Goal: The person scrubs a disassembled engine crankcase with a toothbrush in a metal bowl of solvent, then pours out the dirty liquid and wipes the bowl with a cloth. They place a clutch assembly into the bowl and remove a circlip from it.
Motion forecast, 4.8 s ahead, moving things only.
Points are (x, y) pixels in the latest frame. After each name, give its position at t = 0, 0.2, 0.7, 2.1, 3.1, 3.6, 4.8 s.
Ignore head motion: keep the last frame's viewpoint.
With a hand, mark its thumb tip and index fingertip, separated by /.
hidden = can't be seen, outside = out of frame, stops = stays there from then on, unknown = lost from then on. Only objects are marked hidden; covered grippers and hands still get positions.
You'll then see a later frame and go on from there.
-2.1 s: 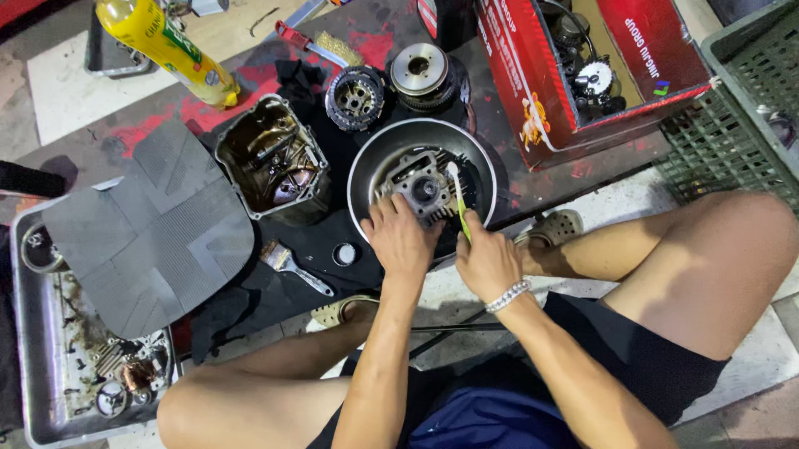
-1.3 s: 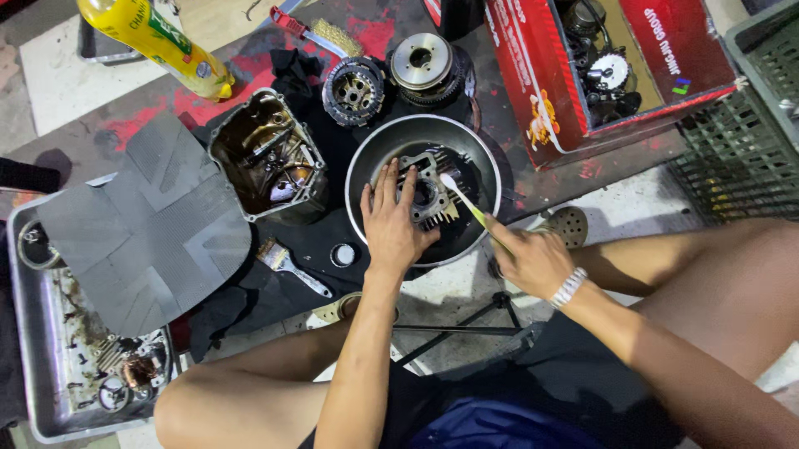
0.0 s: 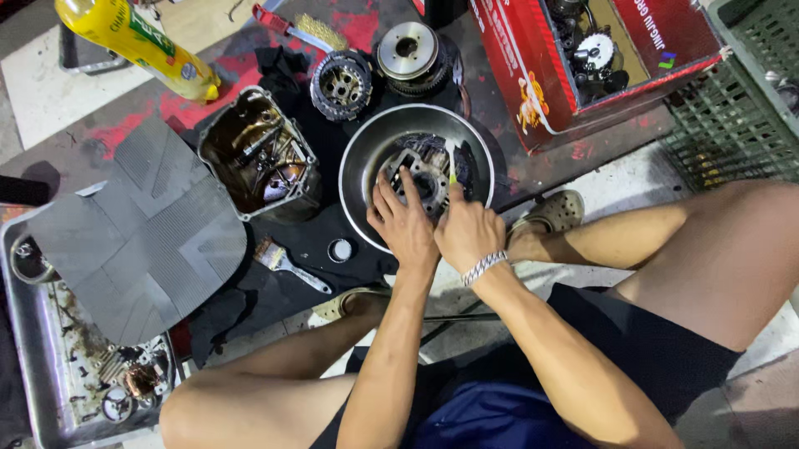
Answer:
green and white toothbrush: (454, 183) (457, 193) (444, 186) (469, 217) (474, 253) (474, 250) (495, 227)
left hand: (441, 207)/(402, 172) (443, 210)/(403, 174) (441, 215)/(403, 176) (443, 238)/(379, 183) (451, 228)/(381, 190) (451, 233)/(391, 199) (411, 207)/(397, 202)
right hand: (450, 221)/(461, 195) (452, 224)/(464, 199) (443, 225)/(455, 197) (483, 251)/(478, 222) (480, 287)/(478, 257) (479, 283)/(484, 267) (495, 256)/(502, 242)

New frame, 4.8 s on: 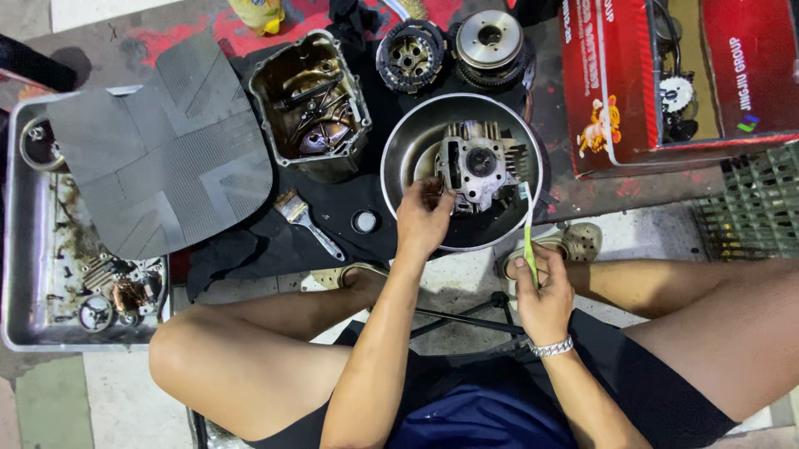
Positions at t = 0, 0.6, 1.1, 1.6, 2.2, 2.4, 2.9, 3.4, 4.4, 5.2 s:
green and white toothbrush: (528, 233) (543, 178) (535, 183) (522, 187) (494, 209) (482, 191) (483, 193) (484, 182) (468, 199) (471, 208)
finned metal engine casing: (481, 166) (469, 164) (473, 164) (435, 166) stops
left hand: (450, 191)/(435, 183) (478, 210)/(428, 199) (462, 183)/(441, 176) (431, 193)/(417, 160) (438, 209)/(387, 156) stops
right hand: (521, 261)/(531, 250) (546, 200)/(555, 189) (535, 198)/(543, 190) (524, 204)/(529, 187) (508, 234)/(507, 218) (483, 202)/(480, 189) (494, 212)/(488, 195) (493, 205)/(487, 189) (470, 216)/(467, 197) (484, 234)/(479, 223)

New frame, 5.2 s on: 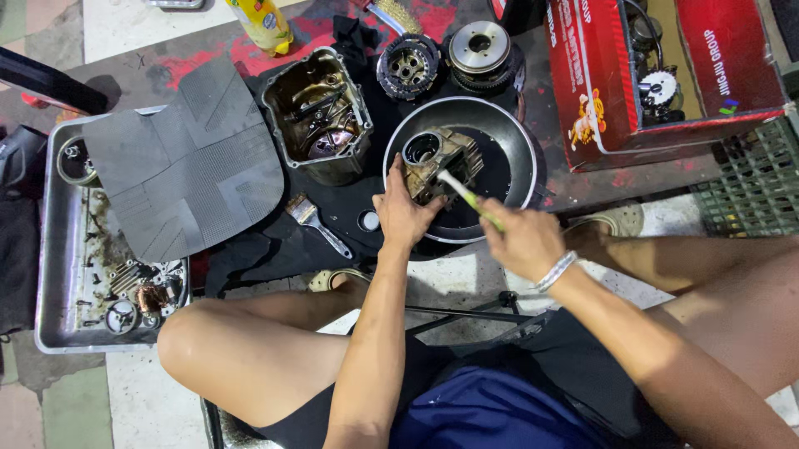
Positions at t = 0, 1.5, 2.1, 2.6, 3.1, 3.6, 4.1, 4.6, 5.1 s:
green and white toothbrush: (471, 200) (480, 185) (477, 194) (463, 199) (460, 195) (479, 187) (483, 174) (518, 170) (483, 192)
right hand: (484, 224)/(479, 214) (489, 213)/(488, 204) (478, 211)/(473, 200) (471, 214)/(467, 203) (477, 216)/(465, 196) (493, 211)/(481, 190) (500, 199)/(490, 181) (526, 194)/(527, 184) (491, 208)/(485, 192)

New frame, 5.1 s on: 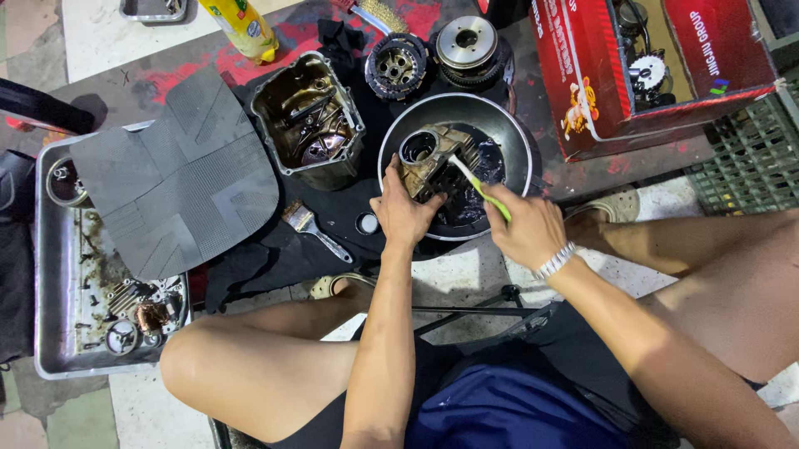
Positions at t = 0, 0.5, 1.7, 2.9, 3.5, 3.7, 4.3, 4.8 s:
green and white toothbrush: (479, 187) (464, 162) (479, 183) (459, 198) (477, 191) (478, 176) (481, 178) (489, 188)
right hand: (489, 203)/(482, 187) (479, 184)/(468, 168) (486, 199)/(482, 186) (471, 217)/(466, 205) (494, 215)/(487, 195) (489, 195)/(484, 180) (501, 201)/(492, 184) (496, 208)/(492, 192)

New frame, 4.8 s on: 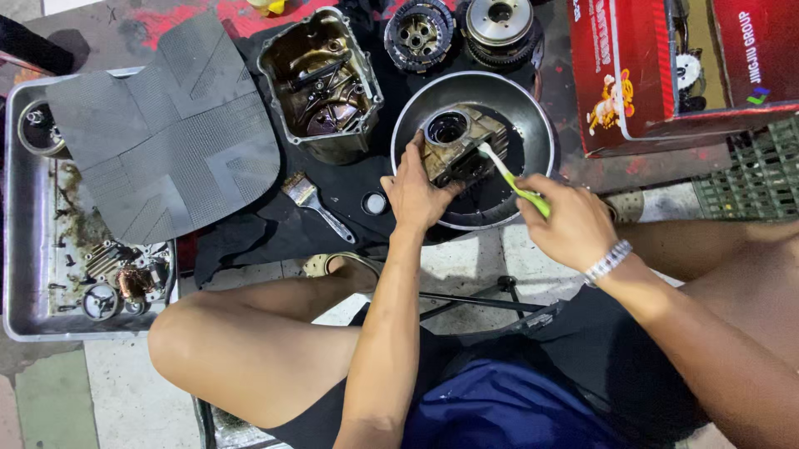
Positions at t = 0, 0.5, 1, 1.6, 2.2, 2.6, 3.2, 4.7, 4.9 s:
green and white toothbrush: (512, 180) (475, 191) (549, 171) (534, 174) (531, 175) (528, 185) (500, 171) (495, 169) (502, 179)
finned metal engine casing: (463, 145) (462, 142) (464, 151) (458, 150) (459, 149) (446, 137) (456, 136) (466, 140) (459, 141)
left hand: (462, 185)/(416, 131) (464, 183)/(417, 130) (458, 173)/(418, 147) (451, 167)/(414, 140) (451, 149)/(420, 119) (456, 129)/(444, 81) (464, 129)/(454, 79) (484, 131)/(479, 83) (465, 129)/(457, 81)
right hand: (518, 202)/(514, 184) (478, 209)/(476, 193) (557, 188)/(557, 172) (539, 192)/(540, 179) (543, 194)/(541, 179) (542, 207)/(536, 190) (519, 200)/(507, 182) (503, 188)/(498, 172) (513, 199)/(505, 184)

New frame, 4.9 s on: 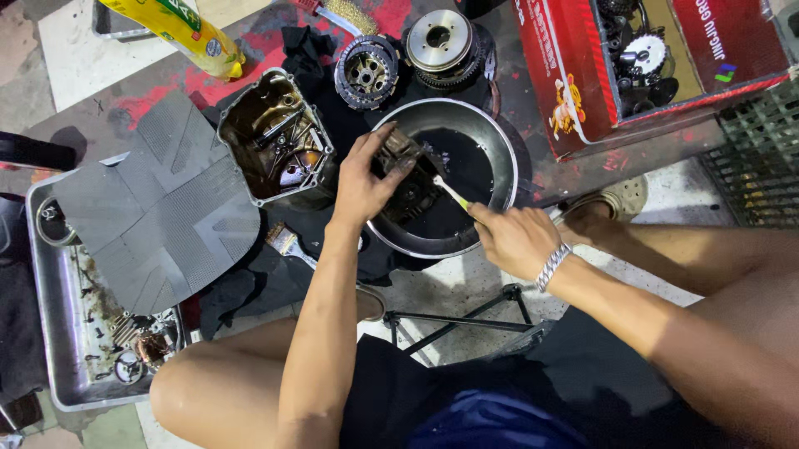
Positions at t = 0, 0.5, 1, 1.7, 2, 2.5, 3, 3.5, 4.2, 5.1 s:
green and white toothbrush: (463, 202) (442, 183) (482, 203) (485, 189) (483, 193) (499, 183) (485, 197) (460, 197) (499, 192) (439, 189)
finned metal engine casing: (407, 177) (407, 172) (405, 175) (412, 188) (410, 180) (427, 167) (432, 168) (434, 165) (430, 168) (413, 178)
left hand: (410, 165)/(393, 121) (408, 166)/(397, 122) (407, 166)/(393, 122) (411, 155)/(408, 134) (443, 195)/(362, 169) (424, 203)/(391, 150) (440, 196)/(395, 156) (438, 199)/(396, 157) (420, 219)/(415, 132) (414, 213)/(368, 166)
right hand: (477, 222)/(468, 207) (461, 208)/(454, 194) (497, 225)/(491, 208) (492, 205)/(496, 196) (491, 207)/(497, 195) (507, 201)/(512, 186) (500, 224)/(496, 202) (471, 221)/(469, 206) (508, 213)/(513, 197) (444, 210)/(445, 190)

